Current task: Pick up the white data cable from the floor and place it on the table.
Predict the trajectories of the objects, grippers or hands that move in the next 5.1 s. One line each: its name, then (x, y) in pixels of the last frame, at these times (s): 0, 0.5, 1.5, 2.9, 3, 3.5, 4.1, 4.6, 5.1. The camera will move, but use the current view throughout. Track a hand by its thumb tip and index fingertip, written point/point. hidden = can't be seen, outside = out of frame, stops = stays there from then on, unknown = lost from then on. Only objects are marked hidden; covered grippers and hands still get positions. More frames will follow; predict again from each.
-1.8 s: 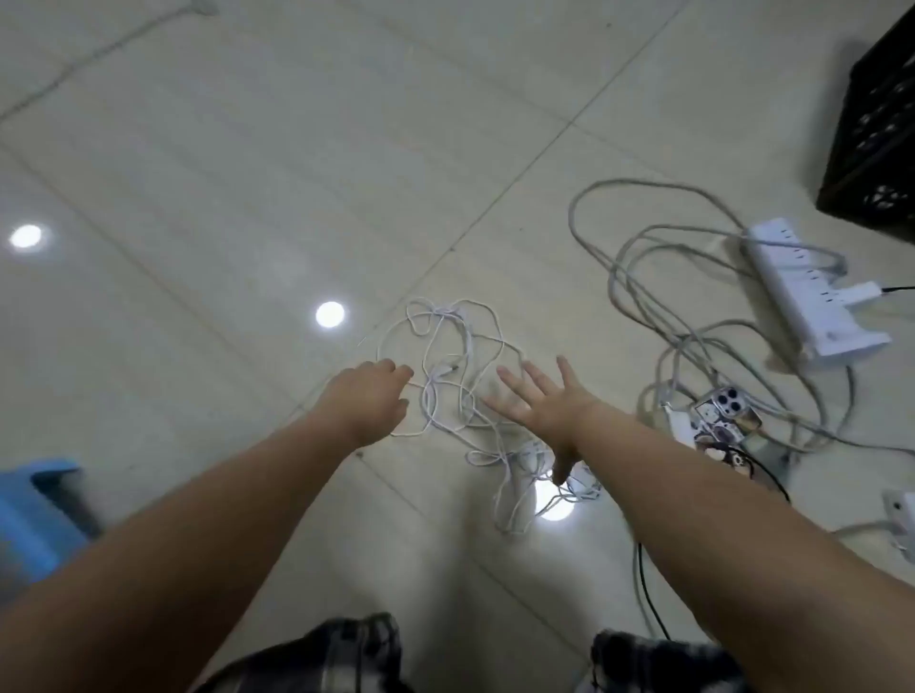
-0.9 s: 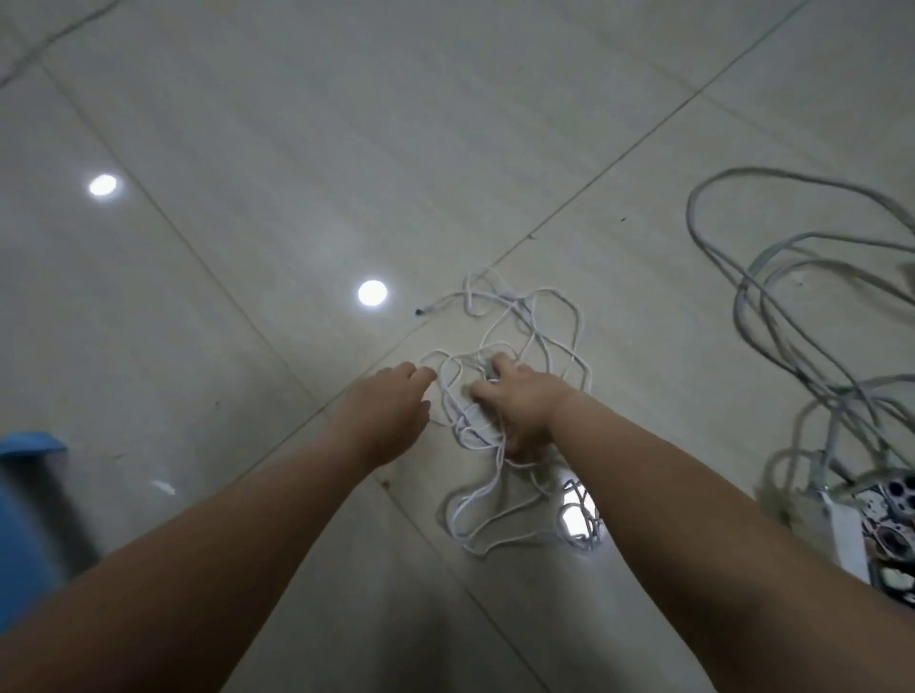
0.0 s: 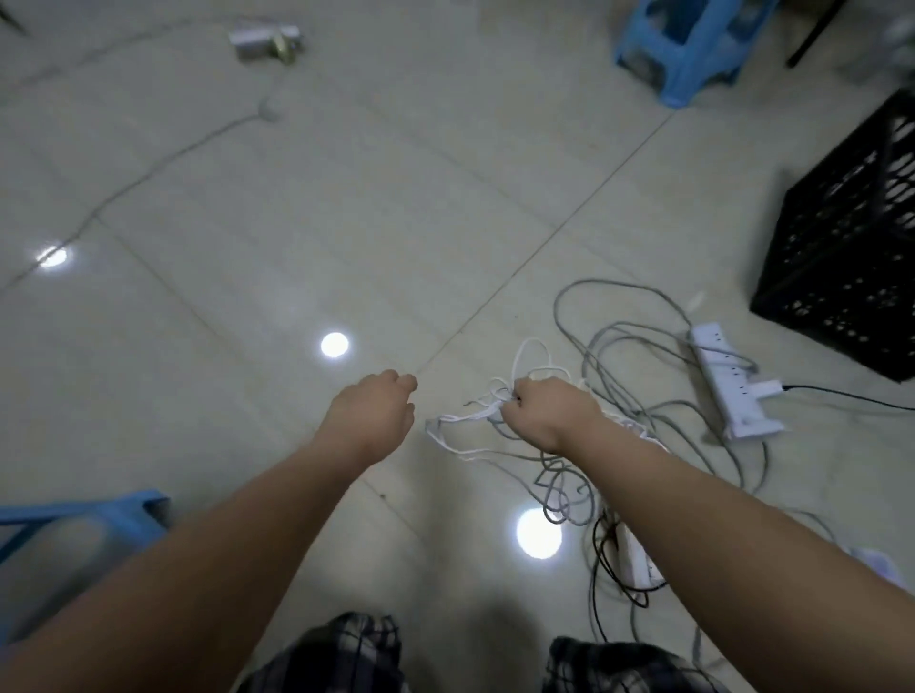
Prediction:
white data cable: (532, 421) hidden hidden outside outside outside outside outside outside

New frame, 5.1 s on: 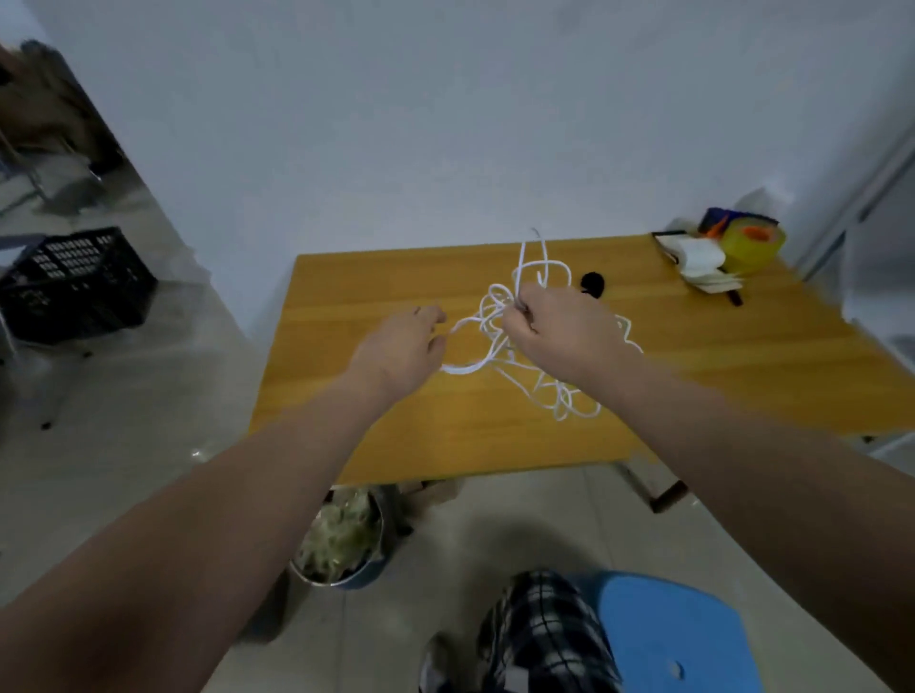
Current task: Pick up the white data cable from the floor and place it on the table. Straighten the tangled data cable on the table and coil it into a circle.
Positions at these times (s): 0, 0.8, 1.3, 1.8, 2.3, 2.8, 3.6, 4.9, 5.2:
white data cable: (529, 336) (573, 283) (570, 308) (595, 333) (628, 365) (596, 355) (615, 353) (590, 339) (613, 343)
black strap roll: (592, 284) (592, 284) (592, 284) (592, 284) (592, 284) (633, 319) (744, 321) stops
left hand: (439, 331)/(439, 312) (523, 272)/(521, 262) (575, 299)/(541, 279) (562, 316)/(567, 320) (619, 350)/(592, 328) (581, 359)/(577, 348) (590, 311)/(600, 308) (543, 273)/(543, 277) (596, 233)/(609, 242)
right hand: (510, 303)/(527, 319) (574, 275)/(568, 277) (574, 306)/(571, 290) (623, 332)/(627, 321) (650, 343)/(641, 346) (634, 324)/(622, 312) (613, 337)/(610, 313) (647, 284)/(631, 272) (613, 313)/(607, 268)

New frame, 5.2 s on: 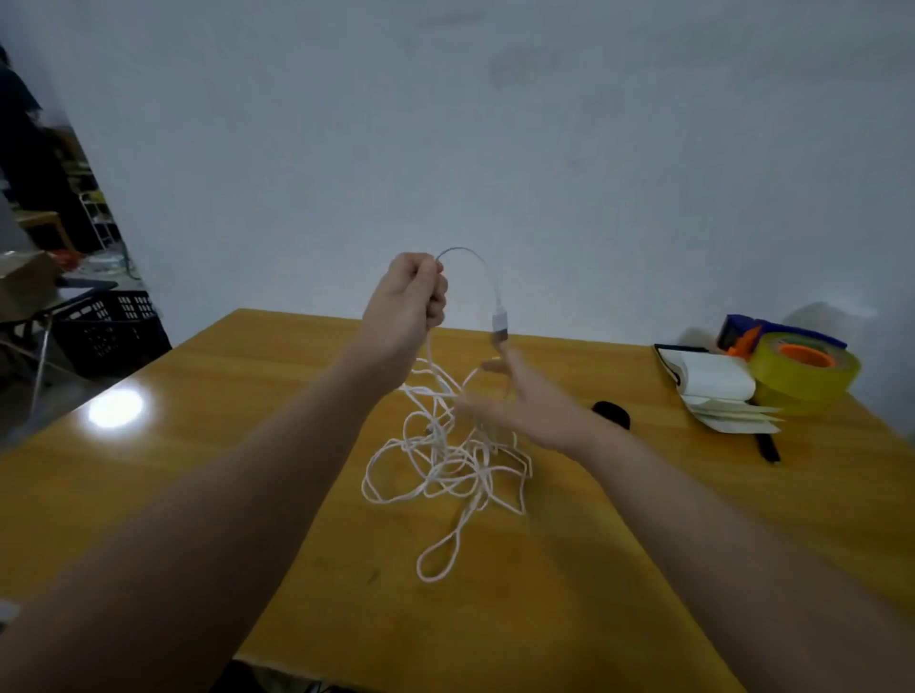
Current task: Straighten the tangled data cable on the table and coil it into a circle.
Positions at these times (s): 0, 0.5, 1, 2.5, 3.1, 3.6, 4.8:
white data cable: (446, 450) (432, 430) (440, 430) (532, 483) (513, 467) (527, 484) (541, 492)
left hand: (426, 262)/(439, 275) (396, 356)/(375, 364) (433, 261)/(429, 296) (491, 343)/(493, 375) (472, 343)/(484, 354) (466, 371)/(469, 397) (475, 366)/(473, 397)
right hand: (458, 398)/(485, 336) (588, 315)/(576, 337) (503, 279)/(485, 286) (477, 401)/(476, 414) (504, 354)/(511, 378) (505, 382)/(490, 356) (497, 362)/(505, 405)

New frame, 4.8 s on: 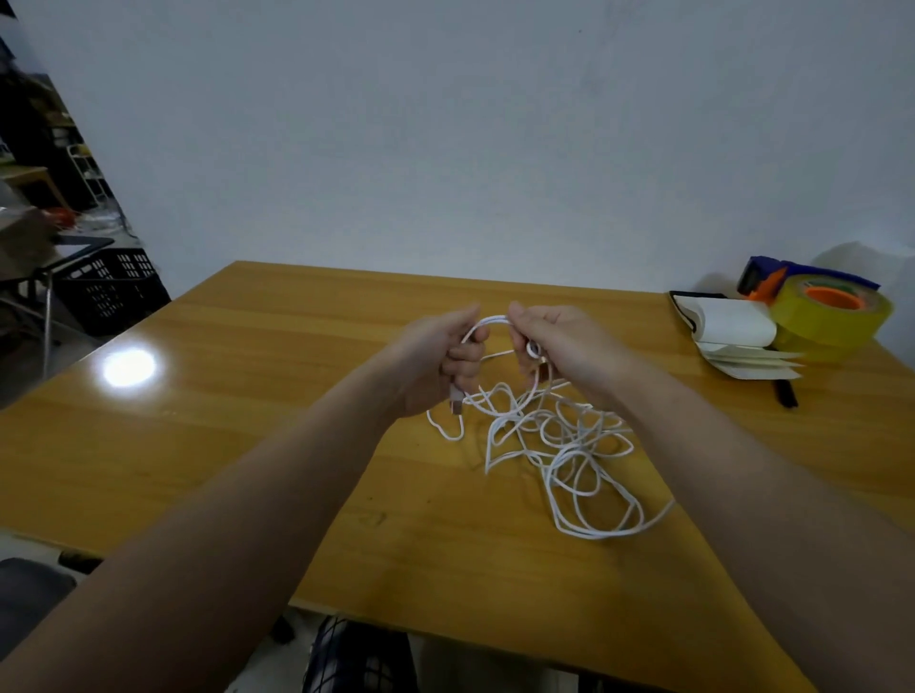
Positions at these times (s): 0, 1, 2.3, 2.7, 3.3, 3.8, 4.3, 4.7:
white data cable: (550, 436) (540, 434) (537, 460) (544, 461) (543, 457) (544, 452) stops
left hand: (482, 307)/(480, 339) (421, 268)/(435, 298) (489, 304)/(500, 316) (522, 342)/(505, 378) (489, 310)/(469, 361) (462, 348)/(458, 377) (446, 327)/(436, 360) (446, 293)/(463, 326)
right hand: (506, 302)/(513, 347) (531, 328)/(523, 358) (493, 378)/(472, 381) (496, 377)/(497, 320) (503, 333)/(511, 363) (546, 303)/(539, 323) (568, 312)/(564, 329) (530, 298)/(526, 283)

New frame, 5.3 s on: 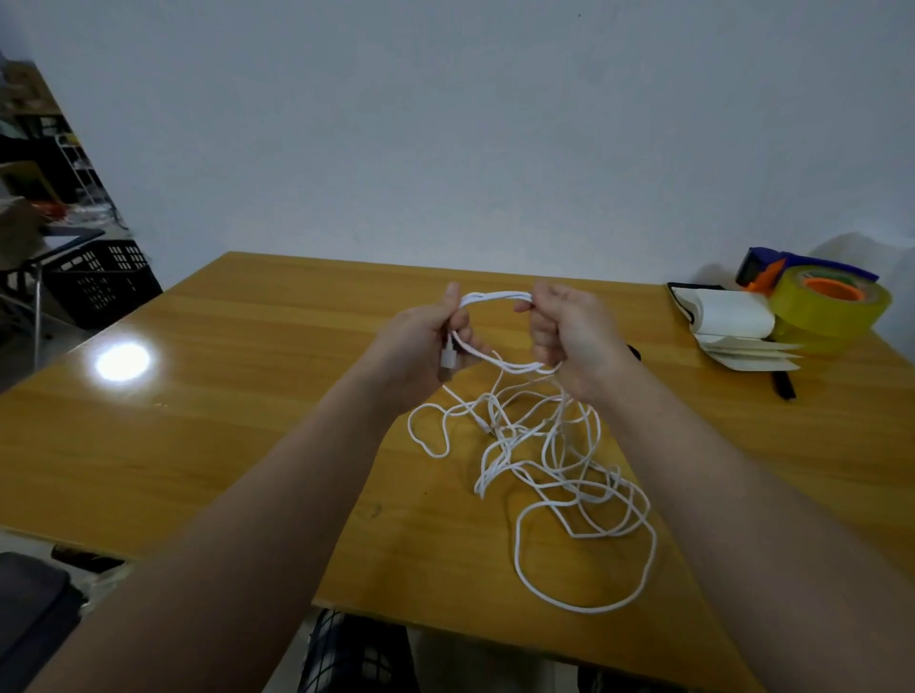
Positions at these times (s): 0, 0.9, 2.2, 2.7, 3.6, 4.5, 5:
white data cable: (536, 443) (538, 436) (530, 459) (529, 460) (514, 433) (518, 428) (515, 411)
left hand: (456, 288)/(458, 320) (456, 276)/(452, 310) (515, 328)/(507, 372) (514, 326)/(486, 365) (484, 294)/(455, 327) (422, 251)/(414, 295) (476, 239)/(459, 303)
right hand: (532, 281)/(518, 305) (517, 309)/(508, 322) (492, 375)/(507, 337) (500, 397)/(520, 392) (506, 358)/(498, 342) (569, 312)/(567, 301) (517, 293)/(481, 309)

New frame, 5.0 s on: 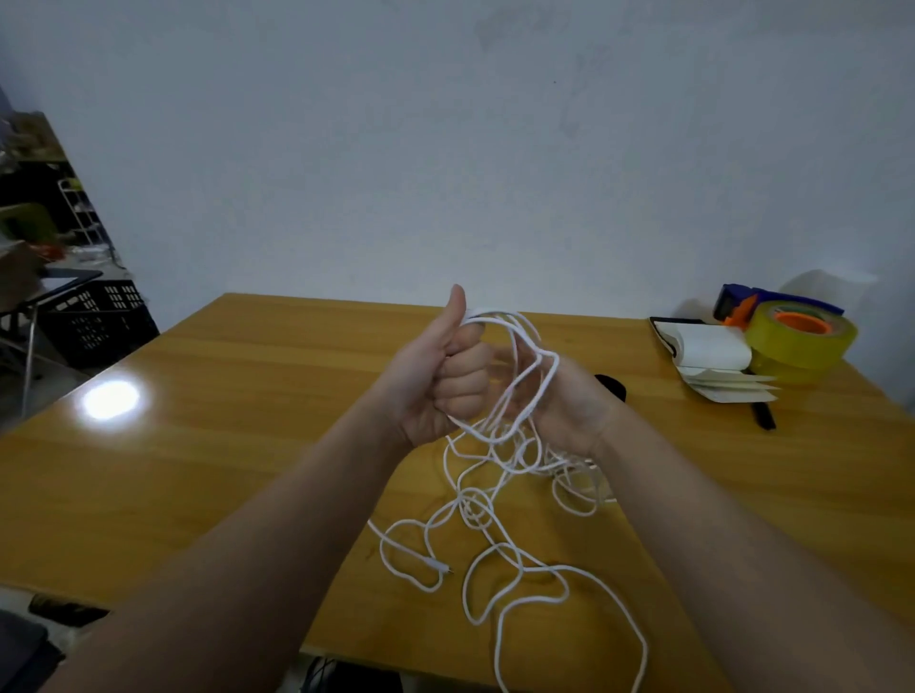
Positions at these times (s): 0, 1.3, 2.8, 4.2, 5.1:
white data cable: (503, 450) (493, 468) (492, 473) (497, 466) (503, 467)
left hand: (462, 290)/(447, 350) (467, 321)/(475, 377) (395, 291)/(424, 285) (494, 341)/(467, 394) (488, 340)/(477, 376)
right hand: (503, 336)/(470, 351) (519, 328)/(527, 360) (520, 395)/(513, 409) (542, 322)/(531, 344) (501, 366)/(492, 368)

